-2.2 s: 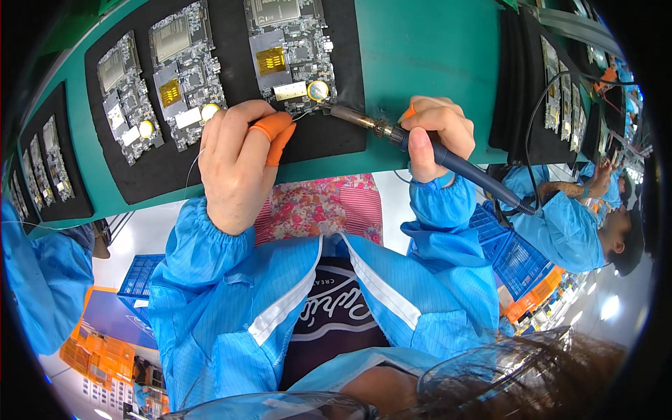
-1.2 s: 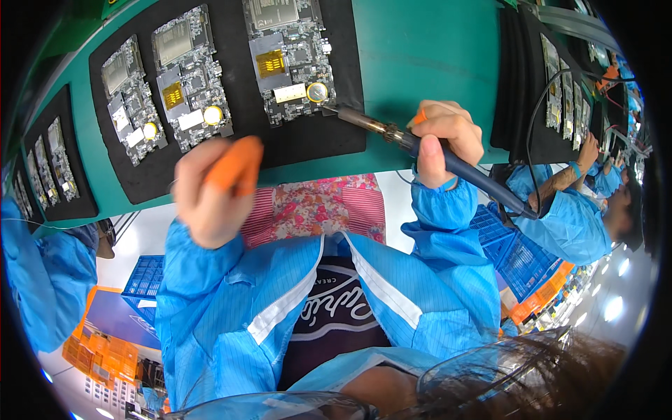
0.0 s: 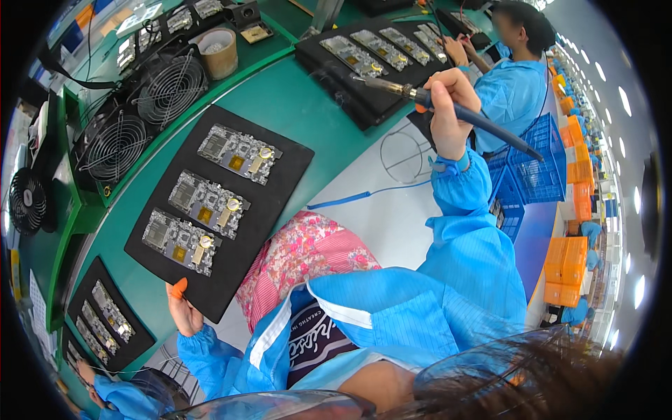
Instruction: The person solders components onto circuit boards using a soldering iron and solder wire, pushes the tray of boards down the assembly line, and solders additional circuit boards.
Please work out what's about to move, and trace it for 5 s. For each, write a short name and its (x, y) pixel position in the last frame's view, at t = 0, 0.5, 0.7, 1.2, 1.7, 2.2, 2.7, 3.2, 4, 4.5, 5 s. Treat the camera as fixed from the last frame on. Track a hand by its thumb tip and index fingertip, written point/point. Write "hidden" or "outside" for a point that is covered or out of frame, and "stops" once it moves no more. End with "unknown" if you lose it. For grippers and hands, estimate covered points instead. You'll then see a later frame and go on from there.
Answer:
soldering iron: (439, 103) (480, 54) (488, 41) (469, 53) (471, 56) (460, 64) (366, 64) (306, 66) (309, 74) (347, 100) (352, 114)
black foam tray with three circuit boards: (212, 208) (336, 87) (370, 56) (364, 58) (395, 51) stops
thin solder wire: (169, 335) (124, 362) (100, 327) (145, 321) (100, 316) (161, 294) (85, 395) hidden hidden hidden hidden
left hand: (183, 283)/(172, 263) (262, 145)/(266, 135) (321, 90)/(321, 76) (322, 106)/(308, 99) (349, 101)/(335, 83) (328, 101)/(320, 87) unknown
right hand: (426, 81)/(422, 86) (478, 33)/(470, 38) (485, 22)/(477, 27) (470, 32)/(464, 36) (476, 37)/(467, 40) (464, 48)/(454, 49) (373, 53)/(368, 55) (336, 50)/(335, 59) (338, 58)/(334, 62) (349, 86)/(344, 89) (352, 96)/(343, 93)

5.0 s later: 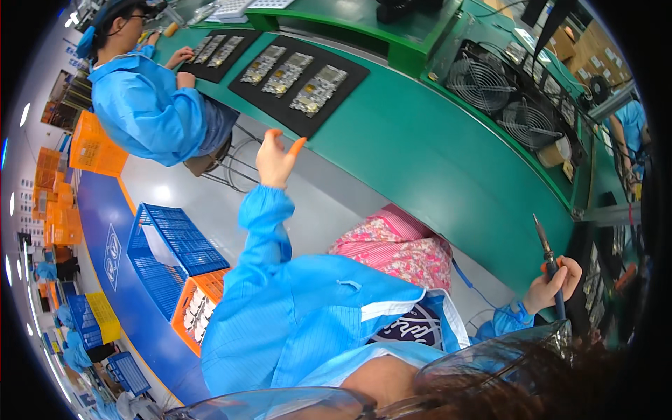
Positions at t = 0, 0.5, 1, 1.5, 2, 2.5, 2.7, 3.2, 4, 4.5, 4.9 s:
soldering iron: (553, 273) (548, 285) (551, 271) (540, 250) (491, 207) (483, 212) (480, 212) (481, 213) (484, 215) (477, 214) (475, 213)
black foam tray with three circuit boards: (292, 79) (301, 79) (429, 157) (468, 178) stops
thin solder wire: hidden hidden hidden hidden (401, 164) (420, 182) (421, 183) (426, 185) (421, 184) (421, 186) (426, 184)
left hand: (295, 142)/(274, 137) (293, 129)/(298, 134) (458, 239)/(462, 250) (455, 229)/(466, 242) (408, 173)/(415, 165) (406, 186)/(412, 178) (407, 187)/(412, 178) (415, 190)/(420, 182) (407, 187)/(410, 177) (409, 189)/(413, 180) (415, 186)/(419, 177)
right hand: (566, 269)/(564, 260) (558, 274)/(557, 267) (563, 258)/(559, 254) (534, 235)/(546, 231) (484, 194)/(485, 196) (473, 202)/(476, 202) (470, 203)/(474, 202) (471, 203)/(475, 203) (475, 204)/(477, 204) (466, 203)/(470, 203) (465, 203)/(470, 203)

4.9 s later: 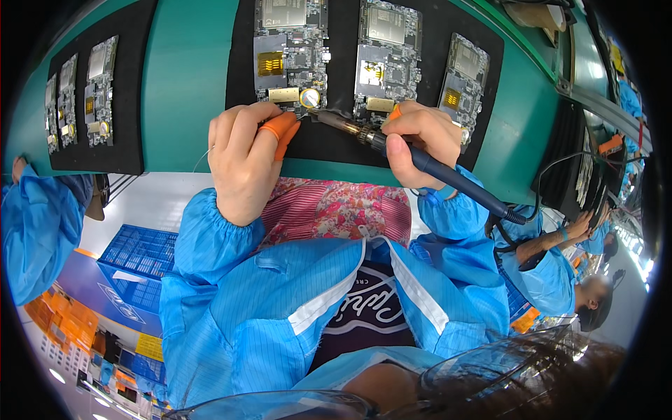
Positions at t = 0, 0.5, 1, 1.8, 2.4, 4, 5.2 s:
soldering iron: (410, 153) (490, 168) (477, 171) (473, 169) (473, 170) (465, 172) (505, 186)
thin solder wire: (301, 117) (339, 140) (372, 130) (379, 126) (383, 122) (374, 122) (429, 142)
left hand: (285, 126)/(282, 117) (317, 146)/(313, 134) (351, 139)/(352, 133) (365, 134)/(367, 133) (369, 130)/(376, 127) (352, 130)/(363, 120) (407, 148)/(415, 141)
right hand: (384, 138)/(395, 135) (489, 151)/(481, 144) (468, 152)/(468, 152) (463, 149)/(466, 152) (461, 150)/(465, 152) (454, 152)/(459, 156) (502, 168)/(498, 172)

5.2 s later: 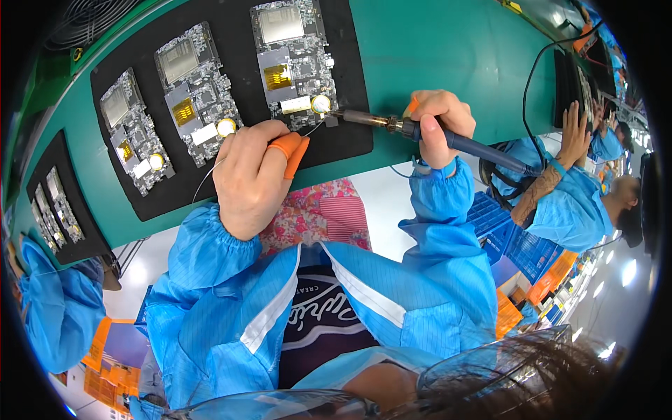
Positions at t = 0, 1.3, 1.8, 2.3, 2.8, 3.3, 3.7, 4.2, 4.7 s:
soldering iron: (437, 135) (430, 144) (424, 142) (423, 143) (438, 139) (516, 174) (545, 197) (509, 113) (447, 67)
black foam tray with three circuit boards: (218, 101) (218, 101) (218, 101) (218, 101) (218, 101) (319, 68) (506, 65) (513, 61) (513, 61)
black foam tray with three circuit boards: (59, 208) (59, 208) (59, 208) (59, 208) (59, 208) (59, 208) (59, 208) (59, 208) (79, 176)
thin solder wire: (313, 129) (302, 134) (304, 128) (311, 127) (147, 238) (301, 161) (449, 111) hidden hidden
left hand: (295, 146)/(289, 138) (278, 150)/(276, 139) (282, 145)/(282, 132) (293, 138)/(292, 125) (113, 201)/(104, 187) (210, 165)/(180, 129) (440, 117)/(437, 83) (76, 209)/(66, 202) (79, 235)/(59, 245)
right hand: (419, 116)/(422, 122) (416, 124)/(416, 127) (405, 123)/(410, 128) (404, 125)/(408, 129) (428, 120)/(424, 122) (534, 166)/(519, 156) (565, 200)/(554, 186) (541, 119)/(523, 109) (510, 92)/(490, 92)

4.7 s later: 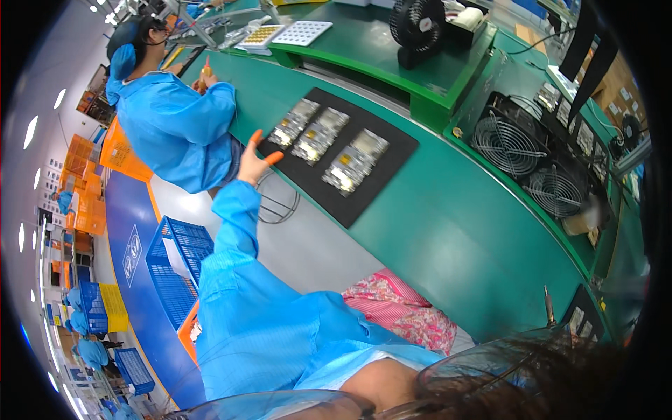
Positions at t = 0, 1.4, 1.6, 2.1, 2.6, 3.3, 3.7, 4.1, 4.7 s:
soldering iron: (550, 317) (493, 293) (488, 293) (483, 291) (482, 292) (479, 293) (478, 291) (477, 291) (520, 318)
black foam tray with three circuit boards: (332, 147) (481, 248) stops
thin solder wire: hidden (430, 248) (431, 252) (432, 251) (438, 250) (429, 250) (431, 251) (435, 249) (450, 263)
left hand: (281, 158)/(260, 132) (419, 248)/(419, 240) (417, 252)/(418, 246) (420, 253)/(422, 247) (429, 253)/(432, 247) (417, 252)/(421, 245) (419, 253)/(424, 245) (424, 249)/(429, 243) (435, 261)/(439, 253)
right hand: (566, 339)/(558, 338) (486, 276)/(488, 279) (483, 278)/(485, 280) (477, 277)/(481, 280) (476, 278)/(480, 281) (473, 279)/(478, 280) (471, 278)/(476, 280) (471, 278)/(476, 280) (523, 304)/(521, 304)

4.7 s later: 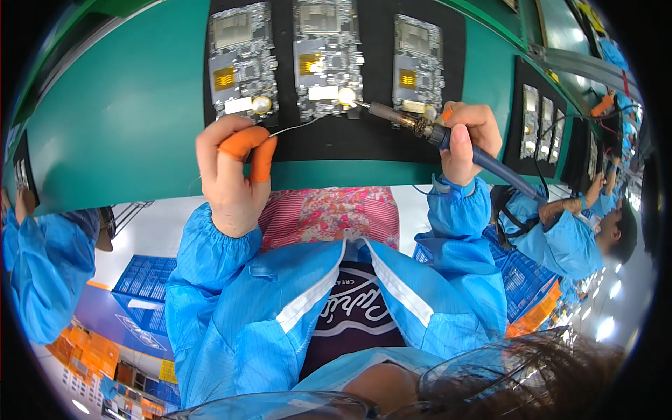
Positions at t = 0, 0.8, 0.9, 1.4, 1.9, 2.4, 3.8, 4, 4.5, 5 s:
soldering iron: (460, 146) (443, 146) (442, 145) (440, 145) (439, 146) (458, 148) (434, 150) (456, 155) (491, 153) (495, 164)
thin solder wire: (291, 128) (327, 119) (327, 119) (349, 125) (344, 122) (347, 123) (329, 114) (307, 122) (368, 125) (405, 129)
left hand: (270, 141)/(261, 133) (304, 131)/(306, 125) (307, 131)/(309, 125) (323, 136)/(328, 132) (320, 134)/(321, 132) (321, 136)/(325, 129) (316, 126)/(314, 115) (293, 132)/(293, 119) (342, 130)/(341, 122) (385, 138)/(386, 130)
right hand: (453, 124)/(449, 122) (425, 125)/(433, 128) (424, 125)/(431, 128) (423, 126)/(430, 128) (420, 126)/(427, 129) (449, 127)/(448, 124) (418, 131)/(424, 132) (443, 133)/(446, 134) (492, 137)/(483, 134) (493, 147)/(486, 146)

